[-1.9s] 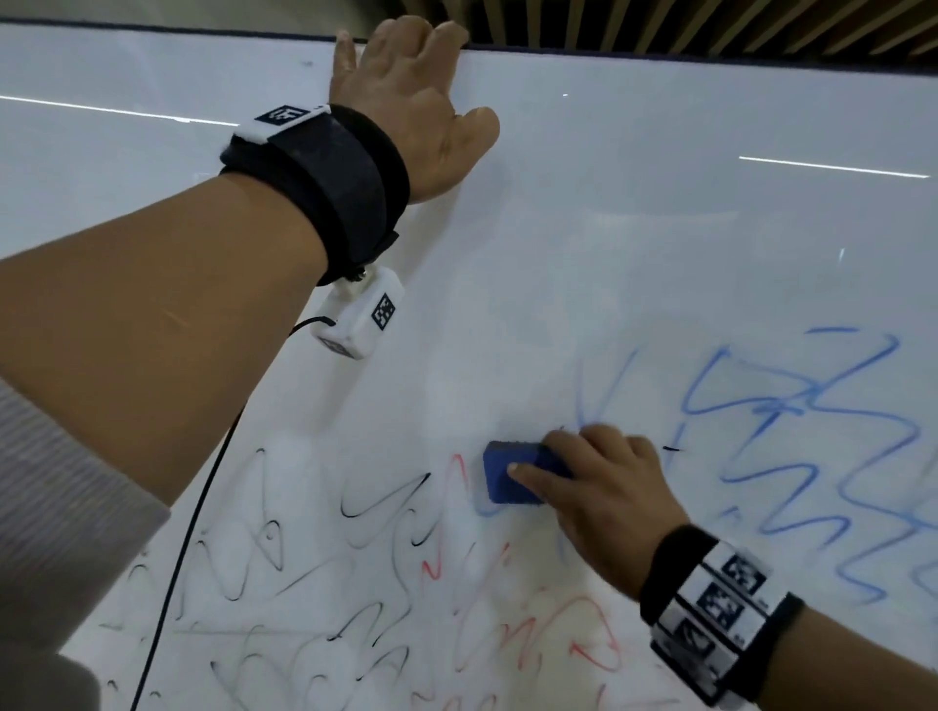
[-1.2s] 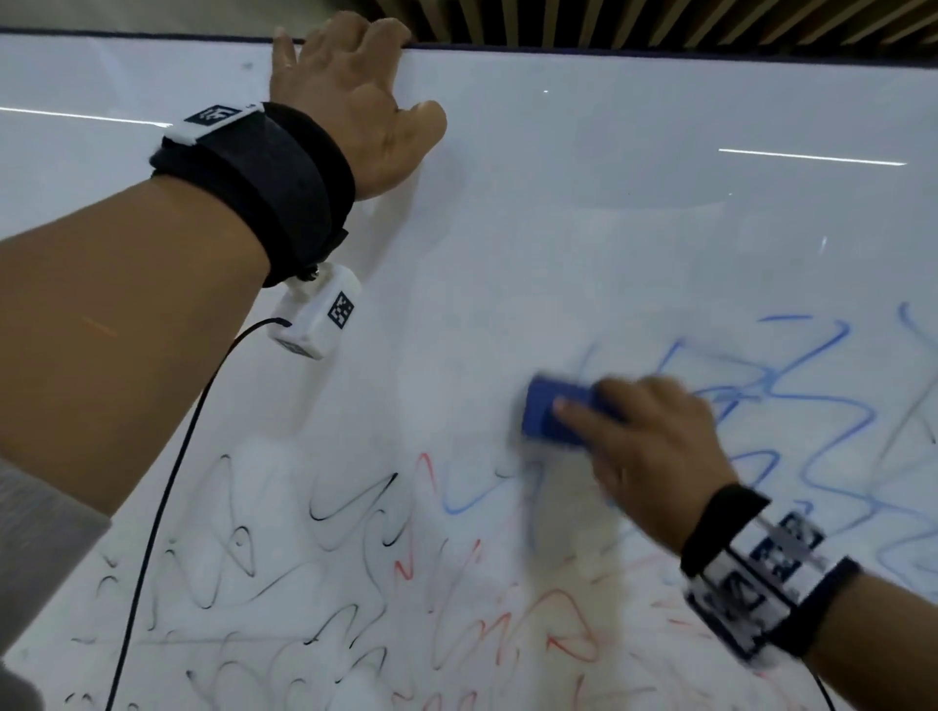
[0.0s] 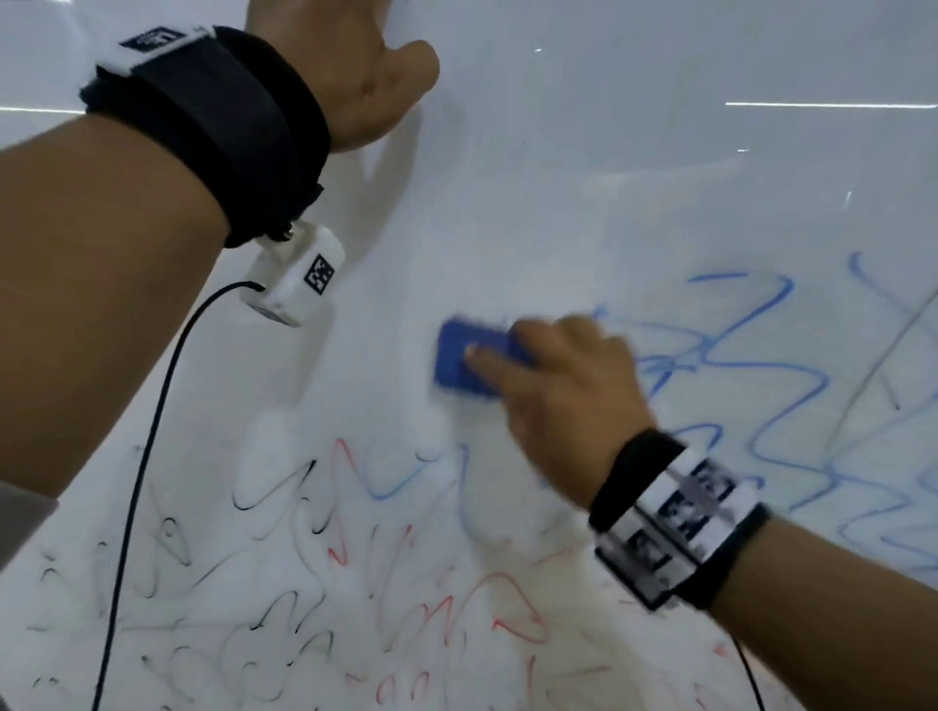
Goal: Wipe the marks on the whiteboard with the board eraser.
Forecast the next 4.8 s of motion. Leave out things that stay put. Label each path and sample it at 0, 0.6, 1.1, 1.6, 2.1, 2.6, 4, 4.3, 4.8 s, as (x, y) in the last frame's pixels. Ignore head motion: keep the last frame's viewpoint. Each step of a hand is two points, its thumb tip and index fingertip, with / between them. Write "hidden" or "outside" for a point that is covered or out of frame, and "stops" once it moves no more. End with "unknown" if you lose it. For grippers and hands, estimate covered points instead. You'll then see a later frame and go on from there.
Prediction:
blue board eraser: (487, 359) (511, 414) (568, 305) (529, 347) (610, 349) (613, 284) (619, 445) (689, 278) (650, 364)
left hand: (407, 52)/(354, 57) (408, 48)/(373, 19) (410, 38)/outside (368, 14)/outside (375, 24)/outside (387, 14)/outside (516, 31)/(454, 30) (522, 35)/outside (519, 33)/outside
right hand: (518, 398)/(484, 353) (549, 445)/(505, 407) (594, 348)/(567, 288) (553, 389)/(528, 333) (626, 386)/(614, 326) (628, 328)/(613, 265) (655, 471)/(618, 428) (700, 332)/(687, 270) (681, 402)/(654, 353)

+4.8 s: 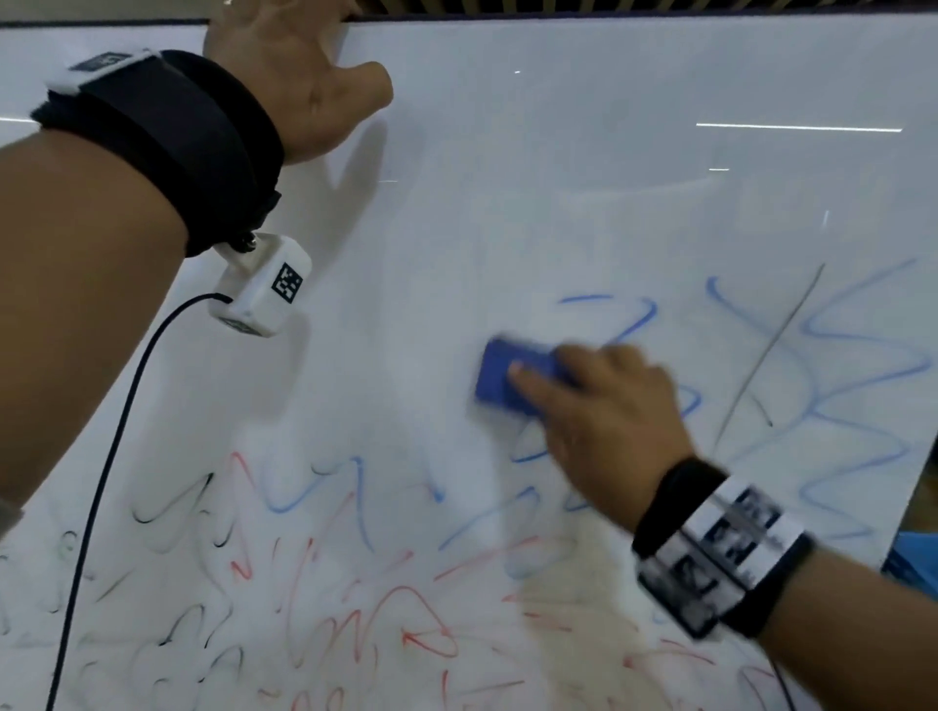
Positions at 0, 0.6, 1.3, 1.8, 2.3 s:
blue board eraser: (525, 381) (538, 385) (558, 402) (564, 428) (608, 384)
left hand: (374, 71)/(351, 28) (382, 74)/(334, 50) (449, 68)/(403, 33) (495, 78)/(454, 27) (494, 73)/(476, 22)
right hand: (554, 418)/(526, 370) (566, 425)/(535, 376) (587, 446)/(561, 391) (598, 465)/(567, 421) (637, 420)/(611, 373)

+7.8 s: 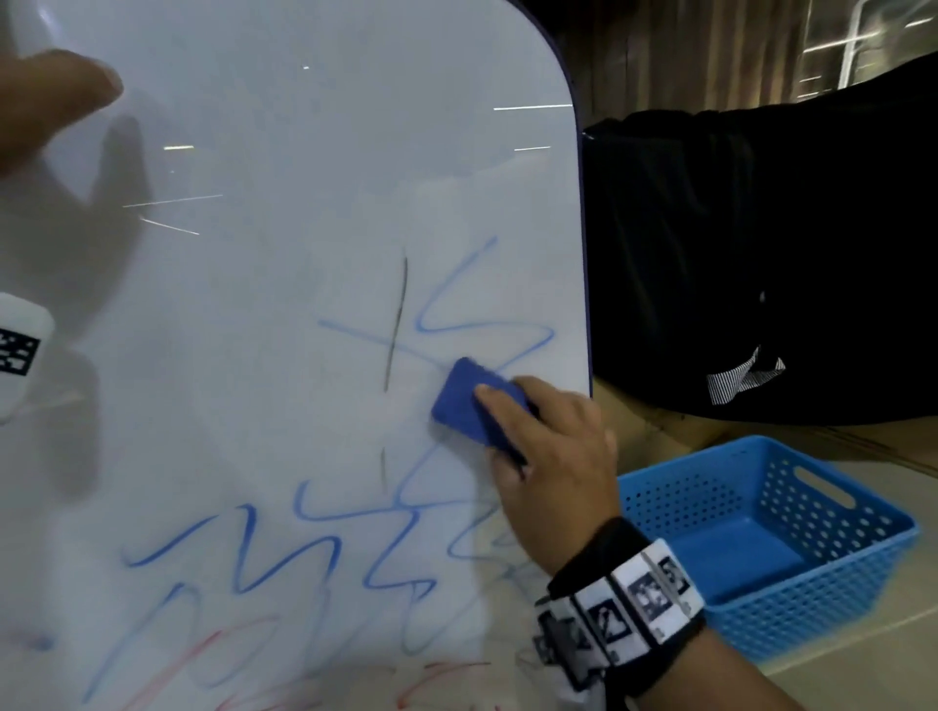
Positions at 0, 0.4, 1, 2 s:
blue board eraser: hidden hidden (554, 412) (405, 435)

